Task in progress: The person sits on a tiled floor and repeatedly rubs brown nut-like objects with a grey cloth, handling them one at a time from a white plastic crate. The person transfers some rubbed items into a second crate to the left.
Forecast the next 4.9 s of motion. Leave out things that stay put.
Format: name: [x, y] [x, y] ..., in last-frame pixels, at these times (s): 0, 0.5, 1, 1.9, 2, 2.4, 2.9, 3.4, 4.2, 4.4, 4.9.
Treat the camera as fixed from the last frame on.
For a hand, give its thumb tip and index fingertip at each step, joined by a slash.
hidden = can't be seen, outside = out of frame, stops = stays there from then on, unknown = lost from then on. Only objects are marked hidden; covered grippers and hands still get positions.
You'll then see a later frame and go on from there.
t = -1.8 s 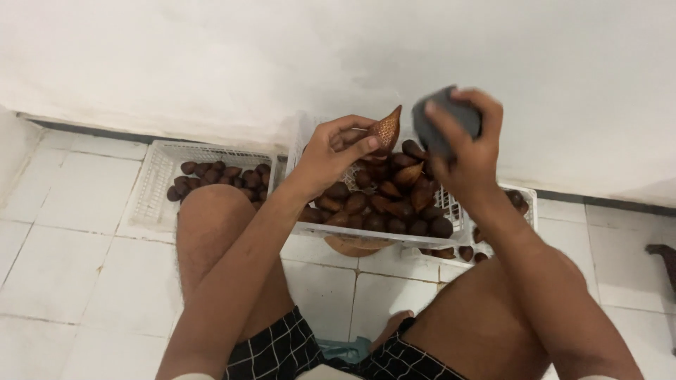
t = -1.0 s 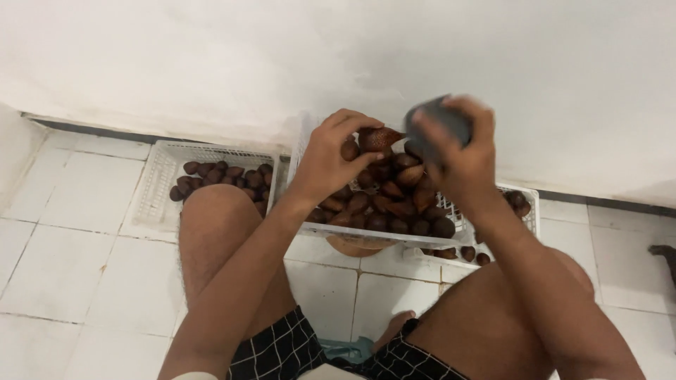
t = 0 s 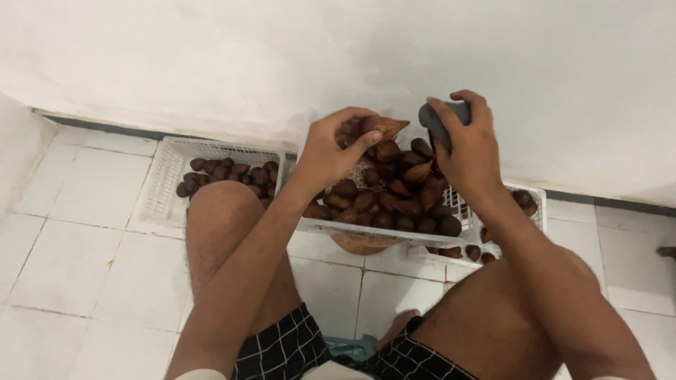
grey cloth: [443, 120] [424, 134] [429, 132] [423, 122] [420, 127] [423, 122] [428, 124] [439, 123] [436, 113] [418, 115] [419, 110]
pointed brown snake fruit: [382, 129] [376, 129] [385, 134] [391, 129] [392, 132] [391, 129] [399, 144] [399, 151] [364, 123] stops
left hand: [384, 137]/[380, 117] [361, 115]/[376, 122] [370, 119]/[390, 120] [373, 120]/[402, 108] [374, 124]/[402, 113] [375, 123]/[397, 105] [401, 167]/[402, 121] [400, 170]/[405, 130] [369, 139]/[362, 113] [374, 141]/[366, 112] [361, 126]/[362, 130]
right hand: [442, 136]/[431, 100] [418, 131]/[408, 112] [426, 124]/[437, 109] [439, 128]/[454, 87] [442, 136]/[421, 113] [403, 152]/[419, 96] [480, 112]/[431, 104] [438, 137]/[441, 97] [437, 125]/[419, 99] [420, 135]/[401, 107] [422, 132]/[406, 96]

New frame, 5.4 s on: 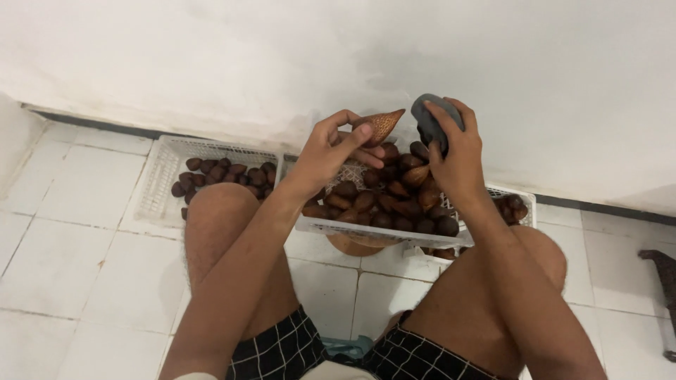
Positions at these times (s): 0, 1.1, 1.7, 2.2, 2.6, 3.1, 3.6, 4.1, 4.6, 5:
grey cloth: [434, 120] [447, 114] [414, 132] [400, 131] [402, 142] [387, 137] [403, 141] [411, 133] [415, 137] [409, 151]
pointed brown snake fruit: [377, 127] [377, 134] [378, 127] [368, 136] [362, 138] [353, 141] [357, 140] [352, 137] [353, 138] [359, 140]
left hand: [373, 124]/[375, 133] [373, 115]/[380, 119] [381, 143]/[376, 112] [377, 155]/[372, 115] [375, 153]/[374, 117] [368, 155]/[365, 124] [374, 155]/[366, 126] [367, 151]/[359, 122] [368, 152]/[361, 123] [377, 155]/[369, 124]
right hand: [439, 139]/[426, 100] [444, 129]/[433, 103] [421, 137]/[421, 100] [414, 150]/[392, 140] [400, 165]/[382, 154] [389, 158]/[370, 141] [412, 155]/[391, 128] [420, 151]/[399, 127] [426, 150]/[406, 121] [417, 160]/[396, 139]

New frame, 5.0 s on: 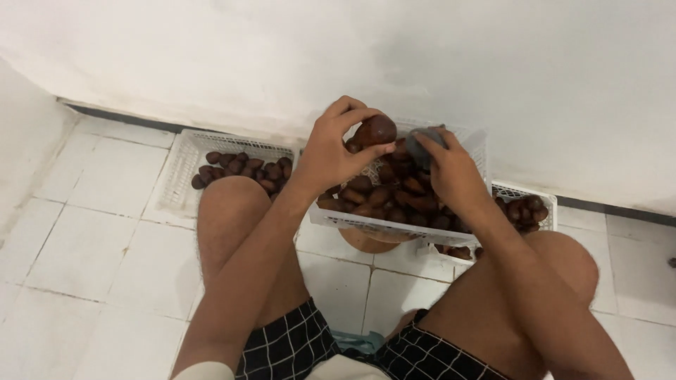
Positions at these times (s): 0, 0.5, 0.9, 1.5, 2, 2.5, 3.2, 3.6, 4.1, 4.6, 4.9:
grey cloth: [425, 146] [418, 127] [403, 141] [424, 144] [430, 141] [435, 142] [444, 135] [449, 137] [448, 135] [451, 132] [445, 135]
pointed brown snake fruit: [375, 132] [376, 134] [372, 145] [399, 149] [404, 146] [402, 148] [400, 143] [402, 142] [407, 138] [401, 137] [401, 134]
left hand: [393, 147]/[386, 116] [387, 150]/[384, 119] [390, 154]/[391, 134] [405, 167]/[407, 135] [412, 166]/[416, 130] [404, 167]/[412, 129] [405, 159]/[406, 125] [406, 160]/[408, 123] [410, 153]/[409, 118] [410, 154]/[416, 118] [402, 147]/[407, 114]
right hand: [433, 155]/[412, 134] [424, 148]/[404, 118] [404, 162]/[384, 156] [419, 151]/[427, 123] [454, 136]/[430, 122] [440, 137]/[431, 132] [435, 147]/[430, 121] [438, 156]/[433, 126] [442, 139]/[435, 116] [444, 138]/[442, 111] [441, 137]/[435, 116]

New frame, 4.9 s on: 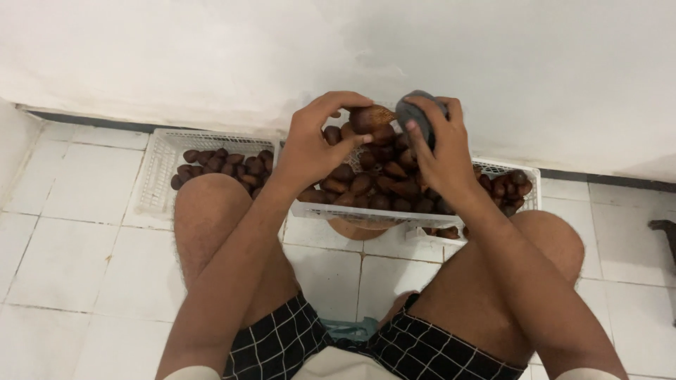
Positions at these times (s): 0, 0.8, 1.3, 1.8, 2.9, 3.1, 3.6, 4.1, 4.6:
grey cloth: [418, 116] [442, 98] [406, 123] [432, 108] [410, 127] [451, 94] [463, 88] [443, 82] [449, 70]
pointed brown snake fruit: [371, 119] [377, 116] [369, 122] [376, 117] [372, 119] [379, 116] [375, 114] [371, 123] [388, 90]
left hand: [373, 133]/[374, 97] [374, 137]/[367, 108] [374, 137]/[375, 107] [375, 136]/[369, 106] [377, 118]/[381, 116] [368, 106]/[376, 114] [363, 107]/[370, 111] [374, 140]/[370, 103] [385, 110]/[379, 78]
right hand: [414, 119]/[406, 97] [430, 112]/[429, 80] [392, 148]/[387, 120] [420, 117]/[418, 94] [397, 146]/[391, 125] [440, 108]/[440, 78] [449, 101]/[453, 71] [430, 98]/[434, 66] [433, 80]/[440, 51]

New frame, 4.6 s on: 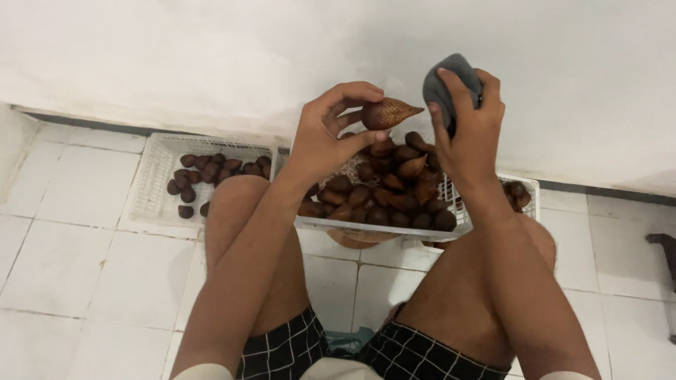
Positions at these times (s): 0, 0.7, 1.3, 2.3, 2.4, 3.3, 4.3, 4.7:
grey cloth: [450, 91] [433, 105] [457, 110] [436, 117] [451, 114] [417, 128] [426, 114] [407, 128]
pointed brown snake fruit: [388, 113] [384, 113] [392, 112] [391, 125] [387, 125] [358, 141] [363, 150] [356, 140]
left hand: [384, 132]/[379, 101] [398, 130]/[390, 94] [388, 122]/[382, 99] [402, 139]/[394, 107] [396, 145]/[385, 102] [375, 159]/[371, 117] [370, 166]/[363, 133] [362, 151]/[362, 118]
right hand: [434, 100]/[441, 72] [419, 126]/[421, 88] [444, 138]/[454, 91] [425, 130]/[424, 103] [443, 118]/[442, 93] [412, 143]/[407, 106] [416, 122]/[414, 94] [402, 129]/[396, 101]

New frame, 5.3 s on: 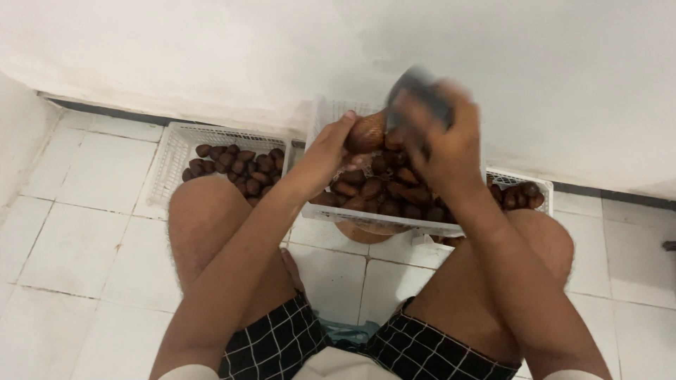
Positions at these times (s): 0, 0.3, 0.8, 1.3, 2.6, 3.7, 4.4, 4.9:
grey cloth: [417, 103] [388, 150] [429, 172] [446, 171] [441, 179] [435, 157] [434, 160] [448, 148]
pointed brown snake fruit: [367, 133] [346, 144] [268, 165] [234, 196] hidden hidden hidden hidden
left hand: [360, 113]/[379, 121] [342, 123]/[353, 138] [261, 152]/[275, 168] [240, 187]/[234, 199] [352, 187]/[351, 176] [402, 185]/[383, 158] [402, 188]/[379, 159] [398, 184]/[394, 174]
right hand: [404, 121]/[401, 99] [393, 149]/[393, 124] [427, 191]/[414, 163] [443, 188]/[430, 163] [440, 196]/[429, 170] [432, 158]/[424, 134] [420, 181]/[416, 152] [441, 154]/[433, 130]

